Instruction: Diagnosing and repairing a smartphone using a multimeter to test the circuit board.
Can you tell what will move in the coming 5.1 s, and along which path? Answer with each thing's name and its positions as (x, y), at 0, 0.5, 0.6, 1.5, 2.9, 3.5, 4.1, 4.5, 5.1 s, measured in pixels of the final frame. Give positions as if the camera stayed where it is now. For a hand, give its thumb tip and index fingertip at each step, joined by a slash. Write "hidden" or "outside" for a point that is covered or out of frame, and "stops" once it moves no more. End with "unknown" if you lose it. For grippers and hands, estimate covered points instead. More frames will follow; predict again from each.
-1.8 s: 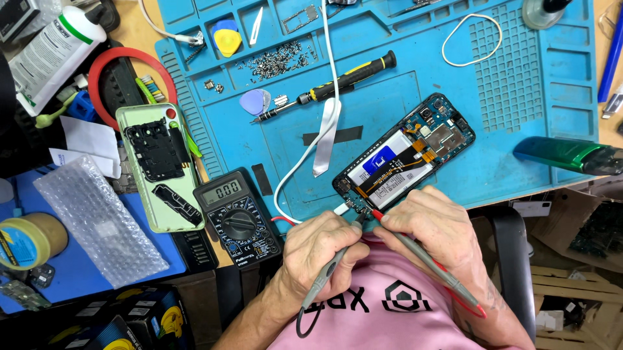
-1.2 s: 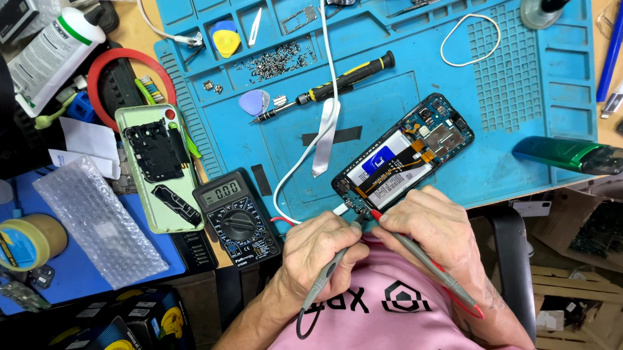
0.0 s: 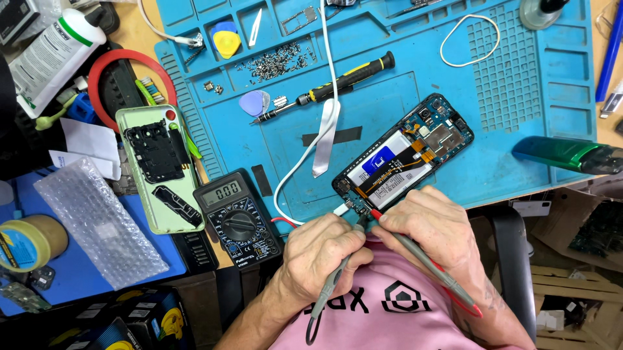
opened smartphone: (404, 156) (404, 156) (404, 156) (404, 156) (412, 152) (418, 157) (418, 146) (418, 146) (411, 142)
black-tipped multimeter probe: (337, 270) (338, 271) (338, 271) (334, 274) (321, 256) (386, 229) (393, 223) (396, 221) (383, 215)
red-tipped multimeter probe: (423, 259) (425, 259) (425, 259) (426, 258) (397, 233) (474, 225) (455, 220) (453, 221) (433, 222)
left hand: (366, 244)/(361, 241) (367, 243)/(361, 240) (367, 242)/(361, 241) (365, 253)/(359, 242) (319, 239)/(330, 238) (411, 231)/(402, 216) (407, 213)/(406, 214) (399, 213)/(407, 218) (390, 214)/(393, 214)
right hand: (374, 225)/(382, 230) (374, 226)/(383, 230) (375, 225)/(384, 229) (373, 224)/(384, 230) (374, 216)/(378, 201) (430, 203)/(437, 187) (419, 200)/(420, 189) (414, 200)/(418, 192) (423, 219)/(413, 211)

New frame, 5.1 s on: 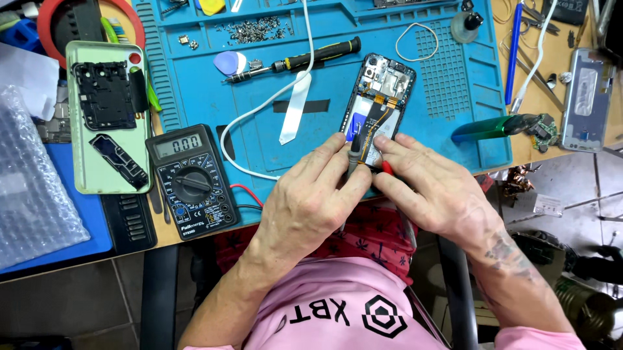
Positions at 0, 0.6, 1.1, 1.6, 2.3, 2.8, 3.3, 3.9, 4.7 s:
black-tipped multimeter probe: (352, 165) (349, 168) (349, 165) (349, 169) (350, 166) (351, 169) (407, 159) (410, 149) (411, 147)
red-tipped multimeter probe: (394, 182) (386, 183) (435, 220) (436, 213) (440, 200) (443, 222) (433, 195) (440, 182) (442, 180)
flat metal pry tool: (295, 108) (295, 108) (295, 108) (295, 108) (295, 108) (295, 108) (295, 108) (304, 110) (309, 110)
left hand: (359, 162)/(361, 165) (358, 167)/(354, 172) (354, 166)/(355, 171) (356, 166)/(355, 174) (354, 166)/(355, 174) (357, 168)/(361, 169) (317, 134)/(317, 112) (293, 127)/(283, 128) (287, 138)/(291, 135)
right hand: (385, 182)/(378, 171) (377, 187)/(375, 184) (398, 193)/(398, 185) (388, 190)/(400, 191) (395, 185)/(401, 185) (403, 197)/(414, 187) (396, 175)/(403, 162) (407, 159)/(407, 153) (408, 160)/(407, 150)

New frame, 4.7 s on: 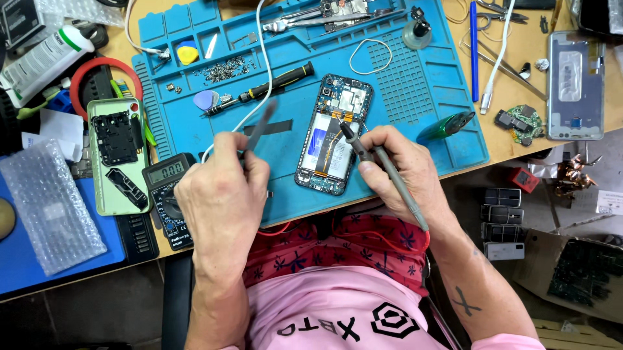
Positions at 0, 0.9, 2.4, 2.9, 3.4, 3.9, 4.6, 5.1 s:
flat metal pry tool: (257, 130) (314, 188) (321, 187) (320, 185) (327, 183) (334, 182) (348, 177) (348, 172)
left hand: (242, 157)/(244, 153) (332, 194)/(320, 189) (336, 179)/(317, 185) (335, 184)/(320, 184) (338, 178)/(322, 181) (342, 188)/(324, 179) (344, 169)/(334, 172) (339, 170)/(333, 168)

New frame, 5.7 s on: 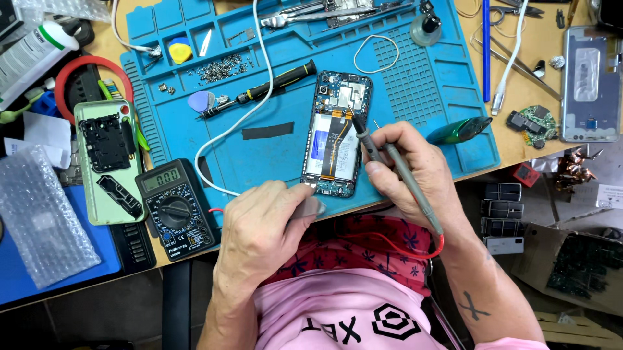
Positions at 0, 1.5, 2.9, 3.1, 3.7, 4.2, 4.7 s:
black-tipped multimeter probe: (373, 153) (359, 155) (360, 156) (359, 155) (353, 161) (352, 161) (335, 171)
red-tipped multimeter probe: (411, 182) (396, 186) (397, 184) (396, 185) (389, 191) (389, 189) (373, 206)
flat metal pry tool: (306, 208) (296, 177) (314, 183) (319, 192) (327, 200) (327, 193) hidden
left hand: (321, 203)/(310, 192) (317, 169)/(315, 163) (328, 186)/(312, 163) (333, 201)/(318, 163) (318, 172)/(319, 163) (325, 177)/(319, 163) (267, 204)/(270, 194)
right hand: (372, 169)/(371, 154) (357, 171)/(360, 157) (358, 170)/(360, 154) (357, 171)/(362, 153) (353, 176)/(354, 160) (350, 176)/(352, 160) (332, 185)/(331, 155)

